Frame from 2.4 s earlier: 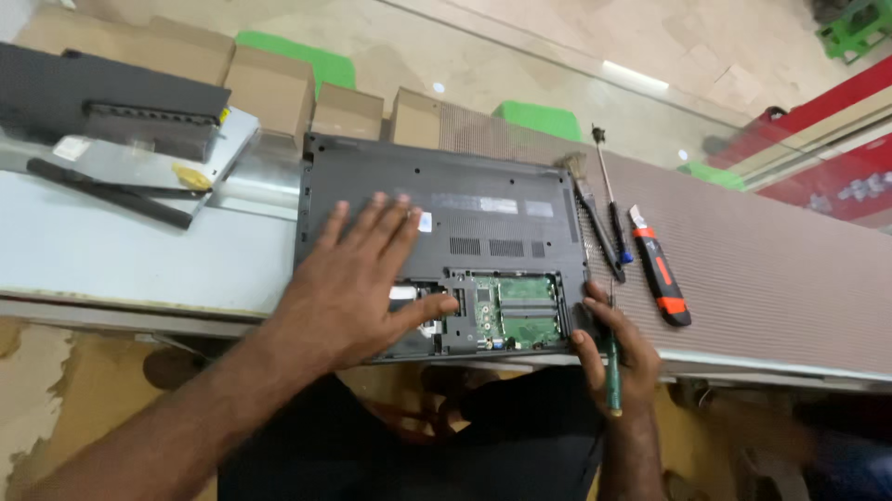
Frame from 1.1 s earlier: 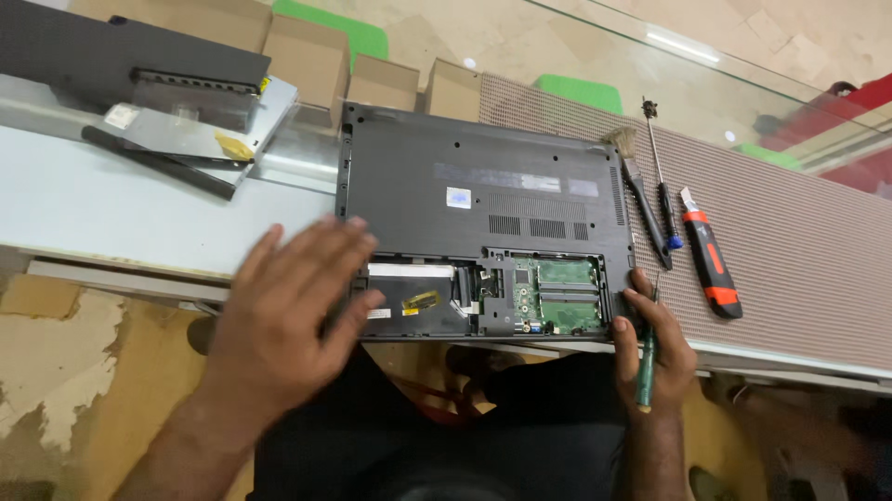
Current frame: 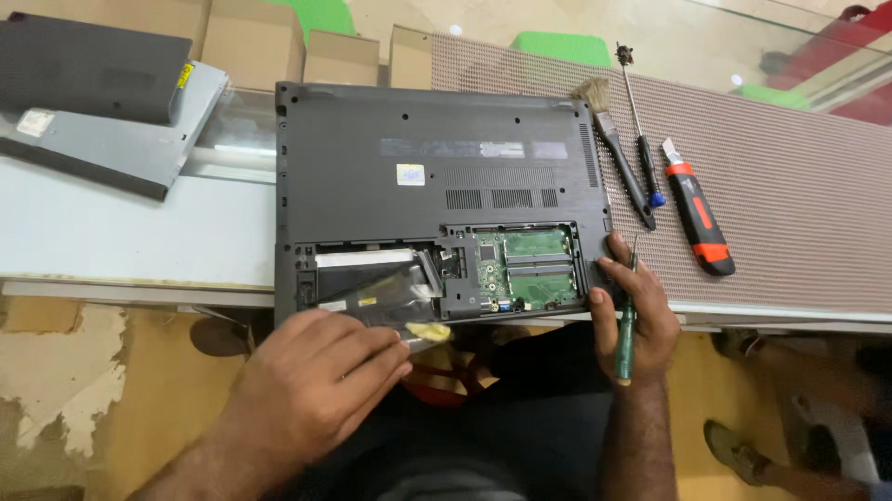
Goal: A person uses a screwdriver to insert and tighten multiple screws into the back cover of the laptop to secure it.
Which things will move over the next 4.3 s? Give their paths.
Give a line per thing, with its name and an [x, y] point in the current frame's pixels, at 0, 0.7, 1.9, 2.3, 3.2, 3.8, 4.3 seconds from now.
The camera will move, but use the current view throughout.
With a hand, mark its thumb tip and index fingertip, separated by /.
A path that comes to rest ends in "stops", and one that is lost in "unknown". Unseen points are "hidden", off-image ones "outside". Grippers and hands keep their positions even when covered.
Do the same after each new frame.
drive caddy with clear plastic sheet: [379, 309] [381, 283] [388, 270] [378, 278] [388, 281] stops
left hand: [410, 364]/[398, 353] [382, 328]/[398, 310] [376, 232]/[385, 218] [372, 254]/[382, 224] [384, 319]/[392, 255] [393, 309]/[401, 257] [383, 316]/[404, 286]

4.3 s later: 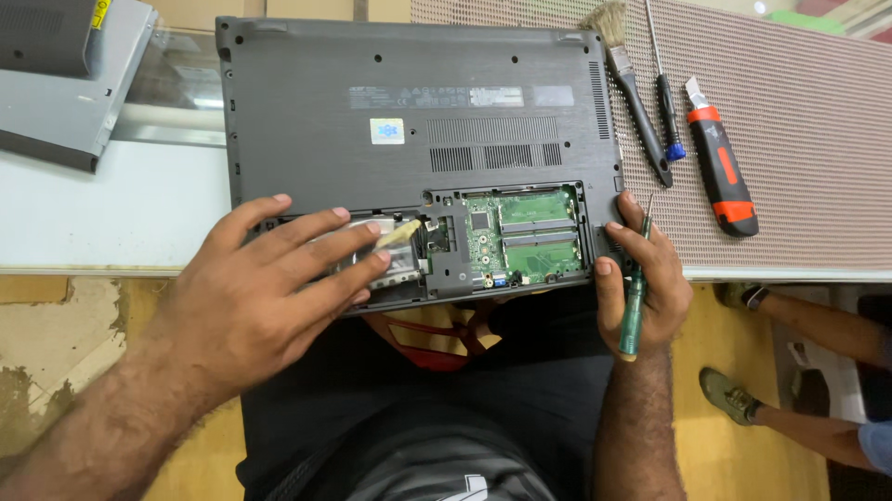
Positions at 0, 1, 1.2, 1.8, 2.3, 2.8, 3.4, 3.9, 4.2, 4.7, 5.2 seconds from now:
green screwdriver: [634, 299] [633, 297] [634, 298] [633, 300] [632, 297] [633, 297] [633, 297] [632, 297] [633, 299] [672, 311] [677, 283]
left hand: [361, 297]/[383, 263] [379, 296]/[375, 284] [380, 298]/[375, 281] [366, 307]/[385, 284] [361, 278]/[355, 221] [351, 269]/[377, 225] [389, 325]/[400, 215] [379, 308]/[410, 231] [378, 305]/[381, 220] [212, 255]/[193, 167] [284, 330]/[243, 225]
right hand: [604, 257]/[613, 227] [605, 256]/[611, 228] [605, 257]/[612, 228] [605, 260]/[611, 231] [605, 257]/[614, 229] [604, 257]/[613, 229] [604, 257]/[612, 230] [603, 258]/[611, 228] [605, 258]/[611, 231] [641, 263]/[652, 225] [637, 238]/[651, 203]

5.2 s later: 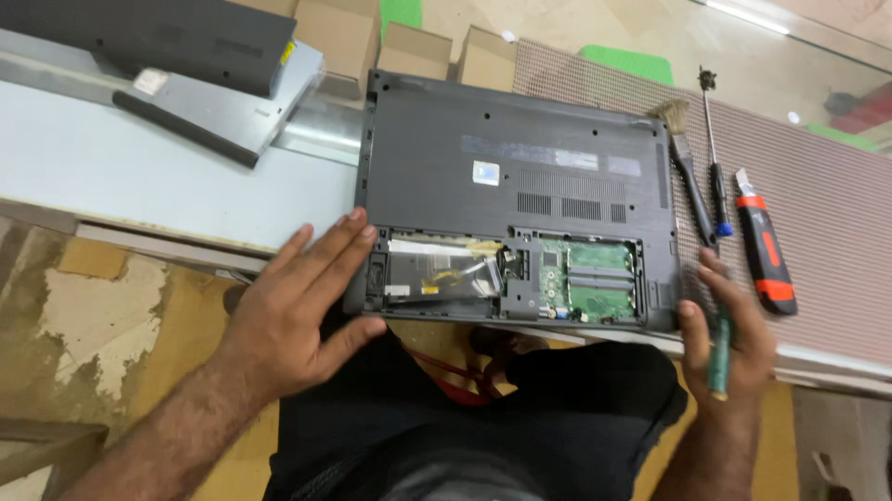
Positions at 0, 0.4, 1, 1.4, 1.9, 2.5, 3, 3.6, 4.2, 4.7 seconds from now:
dark gray laptop access cover: [146, 31] [146, 31] [155, 22] [159, 2] [312, 18] [538, 251] [512, 329] [512, 314] [505, 288] [505, 286]
green screwdriver: [721, 348] [730, 340] [730, 303] [714, 299] [764, 246] [737, 247] stops
left hand: [381, 323]/[370, 231] [329, 282]/[323, 178] [71, 33]/outside [97, 28]/outside outside [536, 266]/[546, 256] [507, 388]/[511, 379] [392, 353]/[351, 279] [402, 324]/[382, 273] [381, 316]/[383, 269]
right hand: [686, 302]/[701, 273] [694, 299]/[710, 263] [695, 262]/[698, 235] [682, 259]/[695, 235] [777, 237]/[765, 186] [790, 341]/[788, 234] [614, 422]/[653, 308] [610, 386]/[645, 294] [593, 353]/[621, 275] [590, 345]/[607, 274]

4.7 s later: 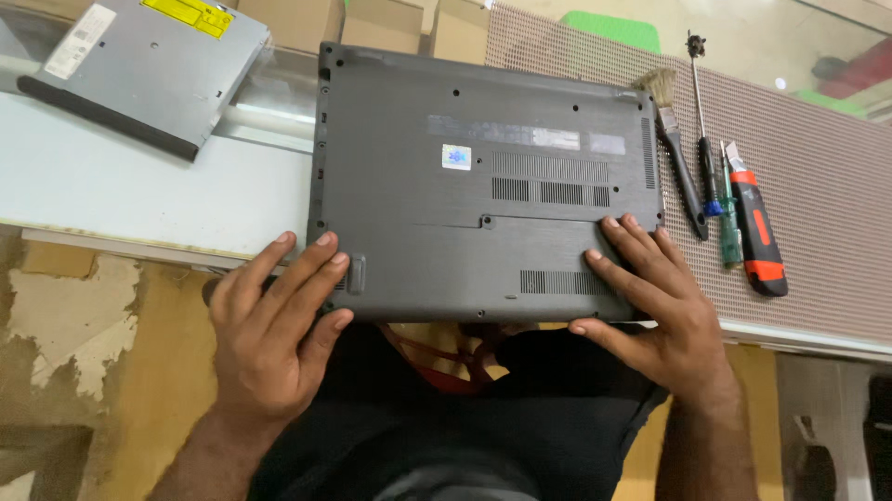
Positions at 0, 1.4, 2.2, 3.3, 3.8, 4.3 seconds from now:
dark gray laptop access cover: [484, 270] [473, 267] [462, 269] [490, 264] [477, 266] [485, 265]
left hand: [344, 313]/[344, 261] [380, 316]/[372, 262] [387, 324]/[412, 248] [464, 297]/[496, 244] [442, 321]/[474, 251] [480, 305]/[512, 266]
right hand: [575, 330]/[592, 254] [563, 306]/[568, 276] [525, 319]/[529, 287] [583, 306]/[573, 298] [592, 310]/[620, 296] [603, 311]/[593, 296]

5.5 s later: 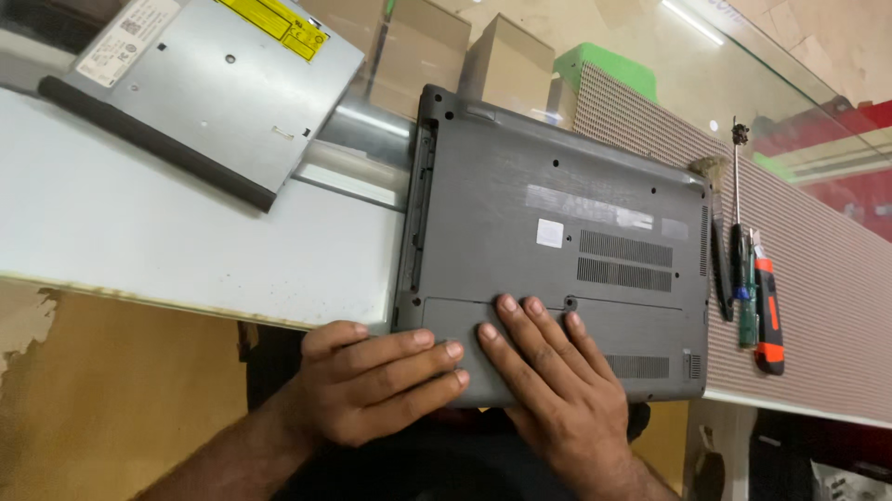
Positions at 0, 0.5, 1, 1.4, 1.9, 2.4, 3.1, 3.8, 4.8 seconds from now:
dark gray laptop: [564, 264] [564, 269] [546, 266] [545, 265] [566, 267] [576, 262] [575, 258] stops
dark gray laptop access cover: [557, 351] [543, 355] [530, 355] [532, 355] [553, 350] [561, 342] [563, 341] [563, 341] [547, 337]
left hand: [445, 384]/[464, 380] [423, 374]/[453, 360] [356, 375]/[438, 323] [485, 400]/[499, 259] [545, 321]/[549, 265] [557, 326]/[554, 256] [600, 333]/[593, 266] [576, 337]/[583, 256] [365, 337]/[345, 276]
right hand: [490, 387]/[485, 326] [561, 384]/[590, 317] [566, 429]/[629, 310] [613, 383]/[653, 279] [619, 334]/[647, 273] [633, 344]/[657, 271] [614, 326]/[631, 270] [813, 335]/[820, 310] [686, 387]/[677, 373]

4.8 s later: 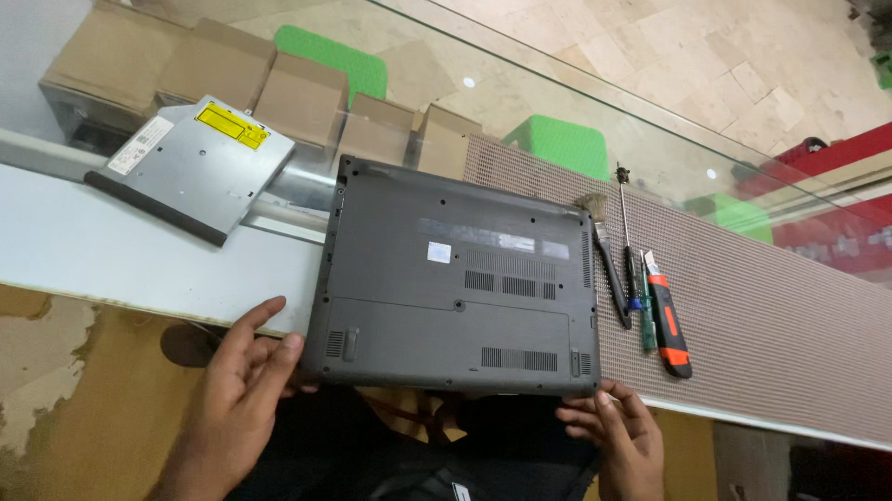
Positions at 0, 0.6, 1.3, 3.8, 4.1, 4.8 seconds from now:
dark gray laptop: [460, 278] [489, 314] [515, 317] hidden [492, 311] [495, 314]
dark gray laptop access cover: [453, 345] [503, 384] [533, 390] hidden [553, 332] [557, 331]
long black screwdriver with blue cap: [627, 250] [627, 250] [627, 250] [645, 254] [676, 385] [694, 500]
left hand: [292, 342]/[287, 301] [345, 395]/[373, 411] [382, 384]/[407, 387] unknown
right hand: [601, 394]/[598, 384] [649, 389]/[640, 385] [671, 365]/[669, 367] [652, 271]/[652, 272] [700, 431]/[692, 407] outside

